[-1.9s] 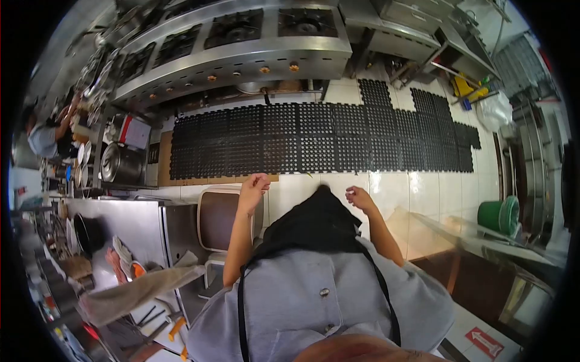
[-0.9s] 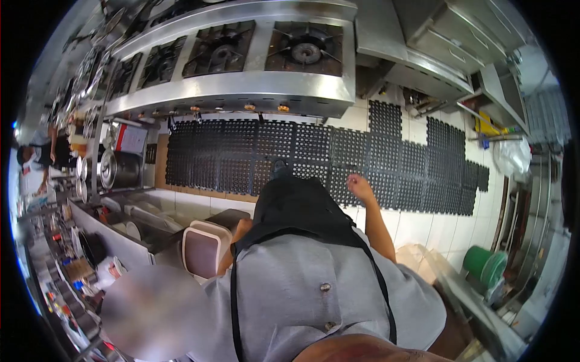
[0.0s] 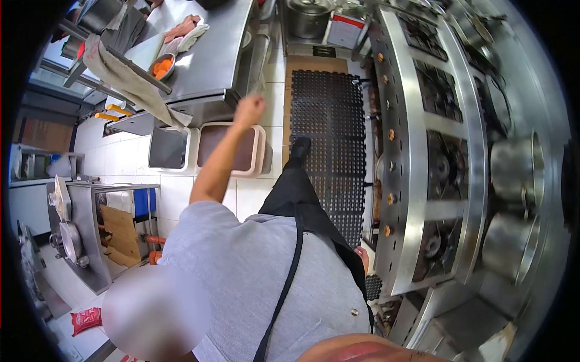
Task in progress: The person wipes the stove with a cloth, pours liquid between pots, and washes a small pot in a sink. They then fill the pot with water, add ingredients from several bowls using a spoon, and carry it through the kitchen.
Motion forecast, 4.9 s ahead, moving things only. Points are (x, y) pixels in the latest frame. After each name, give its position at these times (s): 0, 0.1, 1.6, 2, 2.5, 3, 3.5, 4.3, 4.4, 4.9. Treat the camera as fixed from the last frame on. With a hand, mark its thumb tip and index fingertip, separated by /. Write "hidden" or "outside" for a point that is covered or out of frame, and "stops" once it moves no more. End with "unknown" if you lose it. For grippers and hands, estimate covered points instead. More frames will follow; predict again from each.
white cloth: (189, 39) (189, 39) (189, 39) (189, 39) (195, 32) outside (368, 63) (369, 164) (373, 168) (367, 191)
pink cloth: (182, 28) (182, 28) (367, 72) (225, 44) (204, 55) (204, 55) (204, 55) hidden hidden hidden
left hand: (263, 103)/(263, 102) (229, 55)/(229, 56) (360, 65)/(363, 63) (215, 21)/(217, 21) (188, 31)/(184, 30) outside (368, 35)/(375, 50) (375, 138)/(367, 141) (377, 142)/(370, 145) (378, 161)/(382, 153)
right hand: (356, 249)/(357, 245) (356, 228)/(357, 226) (358, 88)/(363, 73) (334, 79)/(332, 69) (354, 90)/(355, 88) (317, 5)/outside (394, 60)/(379, 64) (385, 182)/(384, 180) (385, 195)/(384, 194) (369, 217)/(372, 216)

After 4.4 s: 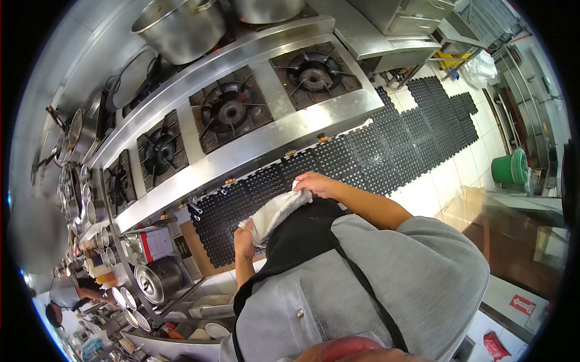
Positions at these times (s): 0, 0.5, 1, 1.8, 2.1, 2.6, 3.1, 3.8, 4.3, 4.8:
white cloth: (275, 213) (299, 199) (302, 182) (268, 94) (262, 74) (260, 71) (256, 72) (362, 92) (289, 124) (299, 117)
left hand: (250, 219)/(255, 220) (266, 206)/(254, 200) (275, 218)/(269, 206) (245, 106)/(239, 104) (215, 137)/(218, 138) (204, 140)/(209, 141) (199, 140)/(204, 139) (222, 182)/(225, 181) (233, 204)/(237, 203) (220, 208)/(225, 207)
right hand: (295, 190)/(294, 190) (322, 187)/(318, 180) (339, 174)/(335, 168) (277, 106)/(272, 94) (262, 81)/(258, 72) (263, 83)/(260, 74) (260, 75)/(257, 65) (367, 97)/(372, 88) (296, 131)/(296, 122) (304, 122)/(304, 113)

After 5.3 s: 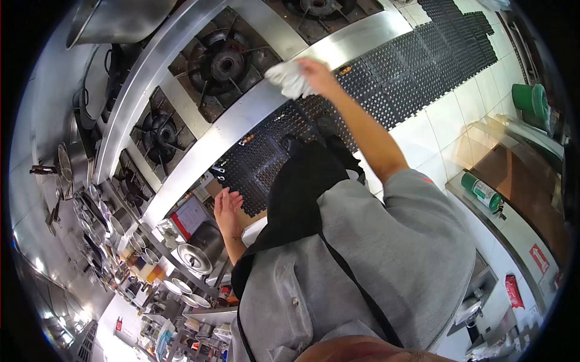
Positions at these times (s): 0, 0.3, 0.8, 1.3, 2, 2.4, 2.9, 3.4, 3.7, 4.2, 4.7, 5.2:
white cloth: (290, 79) (370, 22) (342, 33) (283, 64) (343, 39) (297, 68) (206, 150) (174, 193) (177, 194) (205, 146) (258, 88) (224, 120)
left hand: (224, 194)/(228, 190) (257, 198)/(260, 196) (260, 186)/(262, 183) (278, 182)/(280, 180) (279, 205)/(282, 205) (257, 222)/(261, 221) (221, 254)/(225, 253) (240, 267)/(244, 266) (245, 257)/(248, 257) (255, 250)/(258, 248) (255, 239)/(258, 238) (256, 236)/(257, 235)
right hand: (304, 73)/(295, 63) (371, 27)/(374, 17) (351, 37)/(350, 29) (287, 59)/(281, 54) (359, 40)/(349, 27) (298, 82)/(298, 63) (210, 158)/(204, 144) (176, 201)/(168, 194) (175, 194)/(168, 183) (214, 150)/(204, 147) (278, 83)/(265, 81) (231, 118)/(224, 117)

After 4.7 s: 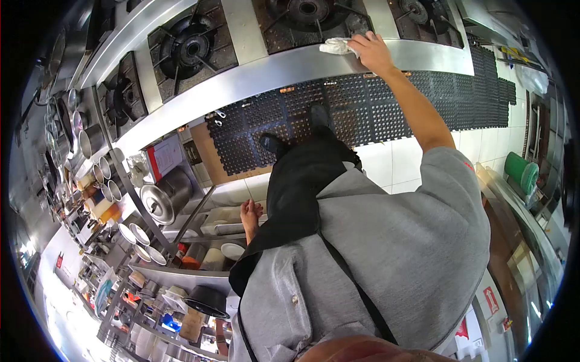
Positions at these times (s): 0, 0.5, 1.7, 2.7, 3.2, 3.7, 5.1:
white cloth: (338, 46) (288, 57) (198, 72) (258, 44) outside outside outside
left hand: (251, 200)/(253, 201) (254, 198)/(253, 196) (204, 194)/(206, 194) (185, 173)/(188, 174) (207, 174)/(210, 176) (190, 161)/(195, 166) (202, 160)/(204, 161)
right hand: (360, 52)/(350, 44) (297, 58)/(290, 54) (201, 66)/(191, 60) (251, 29)/(242, 30) outside outside unknown

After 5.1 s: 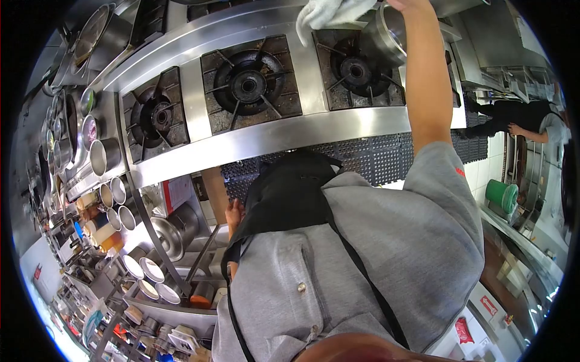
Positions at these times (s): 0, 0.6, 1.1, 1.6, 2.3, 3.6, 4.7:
white cloth: (328, 13) (307, 71) (308, 96) (303, 72) (298, 62) (201, 80) (207, 126)
left hand: (237, 199)/(237, 200) (236, 210)/(240, 214) (240, 215)/(247, 221) (233, 221)/(240, 223) (234, 218)/(242, 220) (202, 251)/(208, 255) (192, 185)/(196, 188)
right hand: outside (286, 57)/(293, 41) (293, 114)/(305, 96) (292, 81)/(302, 69) (287, 65)/(295, 50) (182, 92)/(181, 79) (203, 132)/(198, 117)

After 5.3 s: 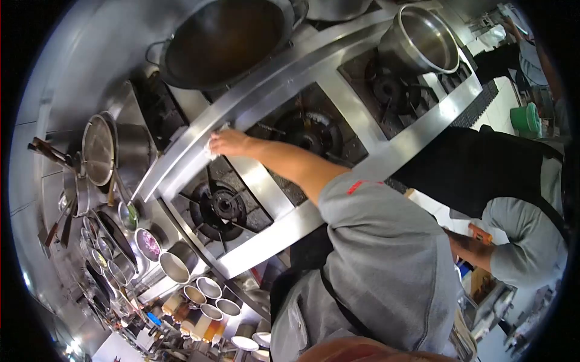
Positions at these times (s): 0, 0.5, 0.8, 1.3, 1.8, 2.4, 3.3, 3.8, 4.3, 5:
white cloth: (214, 145) (321, 67) (327, 62) (333, 40) (216, 117) (309, 45) (304, 51) (237, 98) (238, 119) (289, 246)
left hand: (274, 261)/(277, 262) (272, 265)/(275, 265) (276, 264)/(279, 265) (271, 262)/(274, 265) (267, 272)/(272, 274) (263, 258)/(267, 262) (263, 264)/(267, 268) (292, 274)/(293, 274) (301, 282)/(304, 283) (276, 274)/(277, 274)
right hand: (221, 149)/(215, 149) (329, 70)/(316, 67) (340, 59)/(337, 52) (314, 50)/(318, 36) (208, 140)/(200, 122) (320, 54)/(312, 40) (314, 66)/(303, 49) (247, 110)/(232, 100) (245, 119)/(232, 109) (287, 242)/(280, 229)

